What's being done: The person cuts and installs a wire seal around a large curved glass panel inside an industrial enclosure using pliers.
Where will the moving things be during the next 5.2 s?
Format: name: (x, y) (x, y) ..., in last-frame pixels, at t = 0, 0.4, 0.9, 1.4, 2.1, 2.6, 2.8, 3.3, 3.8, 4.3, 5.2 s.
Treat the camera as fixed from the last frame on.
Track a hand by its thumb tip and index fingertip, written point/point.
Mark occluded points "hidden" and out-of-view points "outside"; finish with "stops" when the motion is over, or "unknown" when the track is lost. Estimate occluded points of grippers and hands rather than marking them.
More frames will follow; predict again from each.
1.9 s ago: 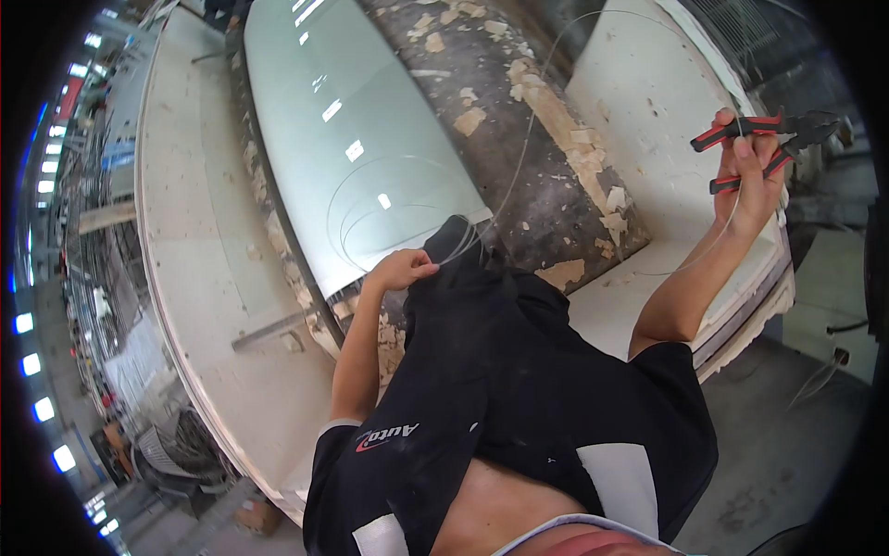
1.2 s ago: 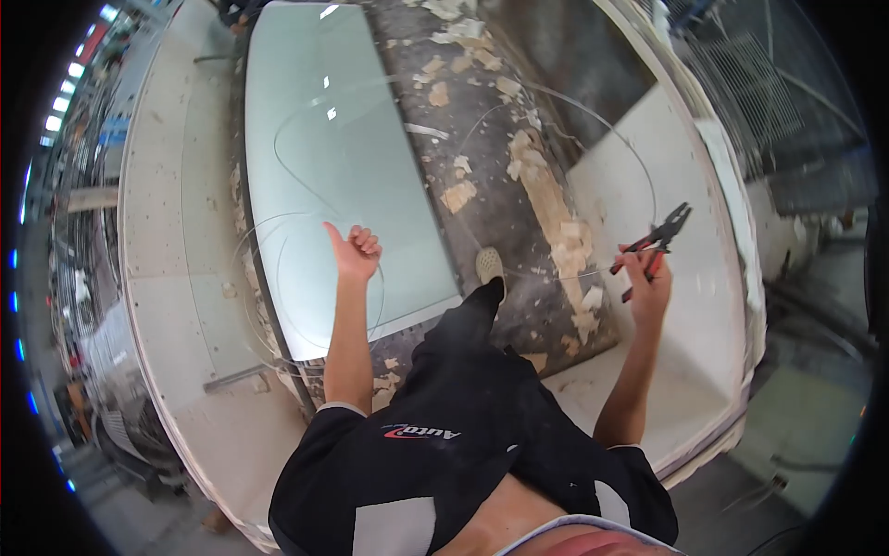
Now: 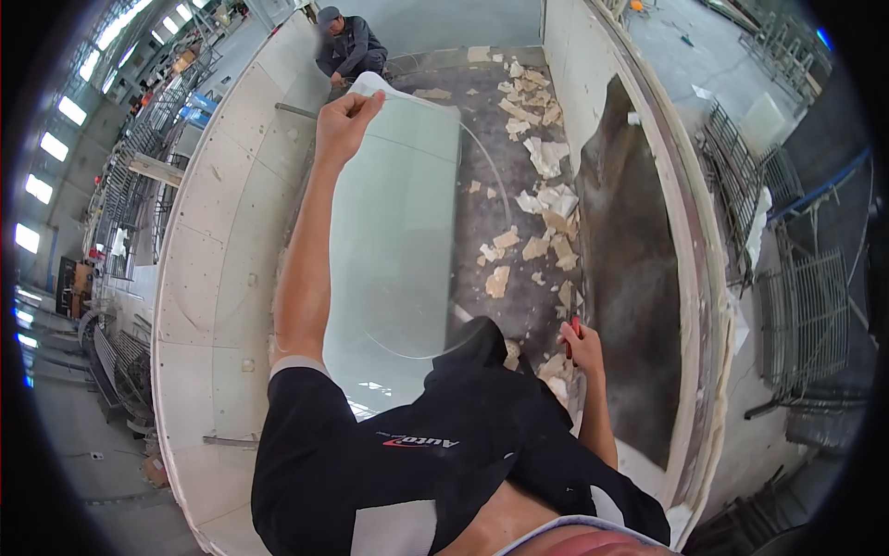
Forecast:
red and black pliers: (574, 328) (549, 77) outside outside outside outside outside outside outside outside outside
thin metal wire: (417, 222) (421, 90) outside outside outside outside outside outside outside outside outside
left hand: (378, 96)/(373, 110) (441, 14)/(432, 18) outside outside outside outside outside outside outside outside outside
right hand: (565, 325)/(566, 340) (558, 77)/(548, 84) outside/(493, 1) outside outside outside outside outside outside outside outside

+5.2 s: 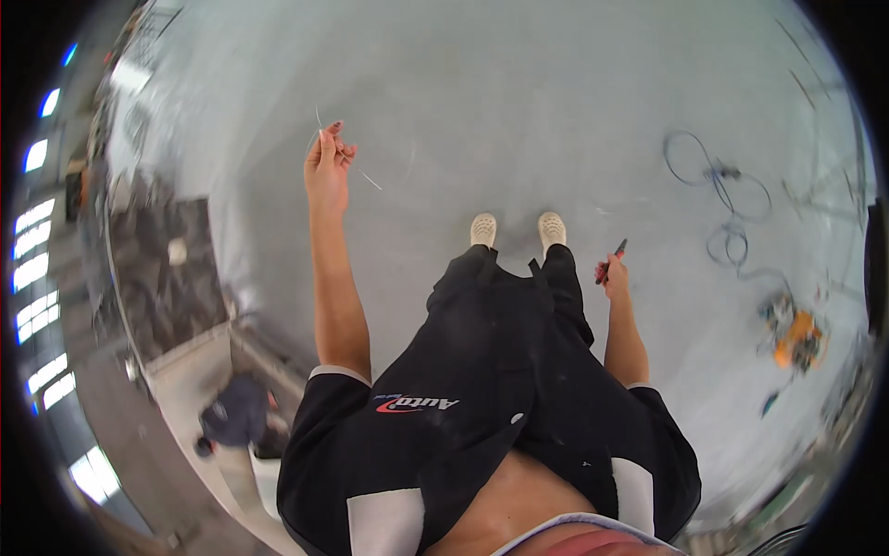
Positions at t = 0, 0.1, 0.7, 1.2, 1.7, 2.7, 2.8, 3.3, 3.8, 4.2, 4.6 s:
red and black pliers: (613, 260) (623, 233) hidden hidden hidden hidden hidden hidden hidden hidden hidden
thin metal wire: (340, 153) (327, 181) (381, 400) (381, 454) (348, 486) (308, 547) outside outside stops
left hand: (322, 134)/(339, 132) (301, 158)/(321, 152) (316, 429)/(327, 418) (437, 512)/(442, 505) (466, 515)/(473, 512) (334, 555)/(331, 551) outside outside outside outside outside
right hand: (606, 256)/(603, 263) (614, 233)/(612, 238) (420, 279)/(360, 290) (307, 399)/(312, 393) (270, 442)/(273, 438) (305, 549)/(308, 548) outside outside outside outside outside

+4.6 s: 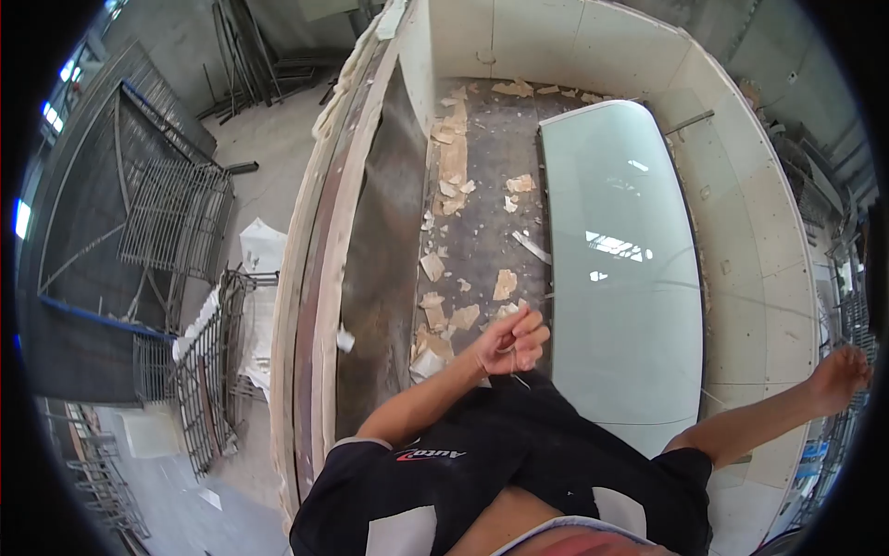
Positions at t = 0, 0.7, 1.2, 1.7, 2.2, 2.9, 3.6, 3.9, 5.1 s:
thin metal wire: (681, 288) (610, 49) (579, 2) outside outside (615, 40) (641, 40) (640, 37) (661, 72)
left hand: (526, 304)/(515, 332) (509, 32)/(504, 42) (529, 24)/(531, 27) outside outside (619, 15)/(618, 18) (649, 37)/(645, 42) (647, 36)/(641, 37) (716, 16)/(713, 13)

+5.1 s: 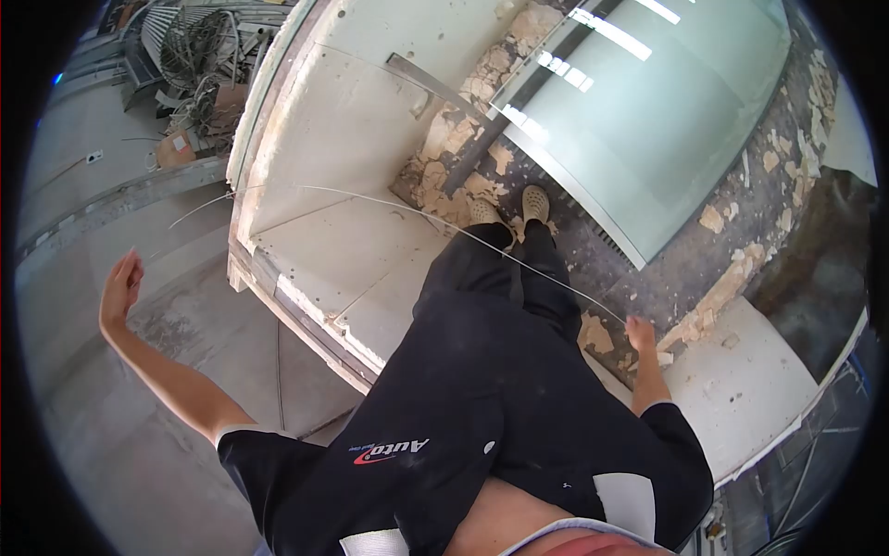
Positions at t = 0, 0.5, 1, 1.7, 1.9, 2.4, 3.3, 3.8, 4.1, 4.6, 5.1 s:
thin metal wire: (417, 213) (549, 272) (557, 270) (506, 207) (497, 196) (478, 175) (472, 173) (483, 192) (484, 199) (483, 204) (502, 189)
left hand: (132, 251)/(135, 272) (481, 244)/(462, 251) (523, 248)/(514, 253) (411, 168)/(412, 171) (422, 167)/(422, 169) (457, 153)/(456, 161) (462, 162)/(463, 157) (477, 175)/(476, 169) (469, 172)/(475, 174) (469, 169)/(472, 171) (480, 161)/(484, 166)
right hand: (626, 318)/(631, 324) (661, 397)/(654, 406) (570, 240)/(569, 235) (507, 193)/(510, 200) (513, 189)/(515, 193) (477, 168)/(478, 170) (476, 163)/(474, 172) (465, 167)/(471, 172) (471, 169)/(471, 176) (476, 167)/(481, 173) (466, 178)/(466, 184)

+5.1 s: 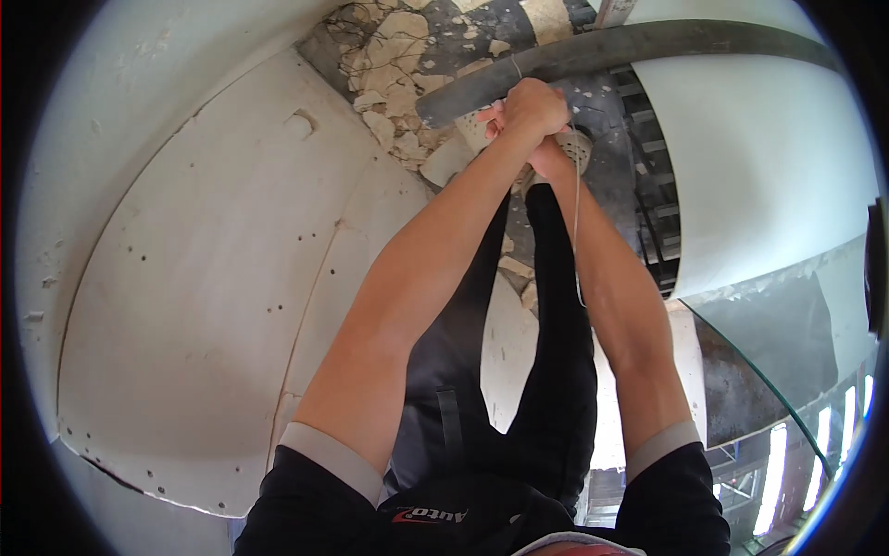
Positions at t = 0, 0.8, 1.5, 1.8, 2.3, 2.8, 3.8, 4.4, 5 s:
thin metal wire: (576, 195) (560, 210) (518, 178) (494, 188) (540, 174) (530, 191) (531, 177) (522, 192) (526, 168)
left hand: (554, 94)/(556, 110) (562, 131)/(560, 120) (521, 150)/(525, 141) (491, 142)/(498, 141) (542, 140)/(545, 140) (539, 166)/(536, 164) (516, 152)/(537, 172) (531, 164)/(543, 180) (508, 166)/(525, 184)
right hand: (499, 111)/(487, 117) (501, 115)/(521, 113) (510, 87)/(509, 107) (549, 101)/(549, 114) (475, 114)/(466, 129) (497, 117)/(516, 124) (533, 139)/(540, 136) (495, 129)/(495, 108) (554, 83)/(551, 110)

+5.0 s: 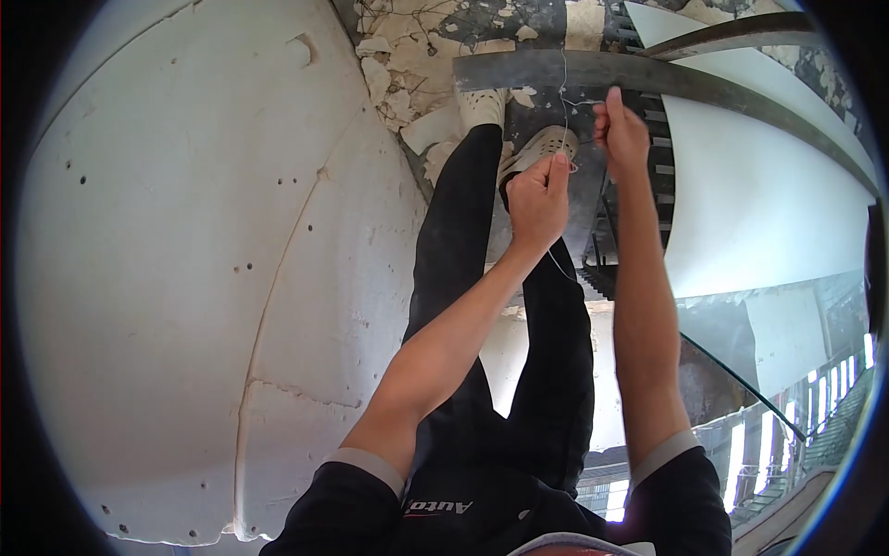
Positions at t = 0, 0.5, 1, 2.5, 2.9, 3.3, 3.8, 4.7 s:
right hand: (608, 91)/(593, 113) (603, 131)/(565, 142) (562, 101)/(549, 114) (587, 102)/(583, 85) (562, 104)/(571, 104) (557, 97)/(562, 106) (567, 108)/(567, 107) (565, 111)/(580, 116)

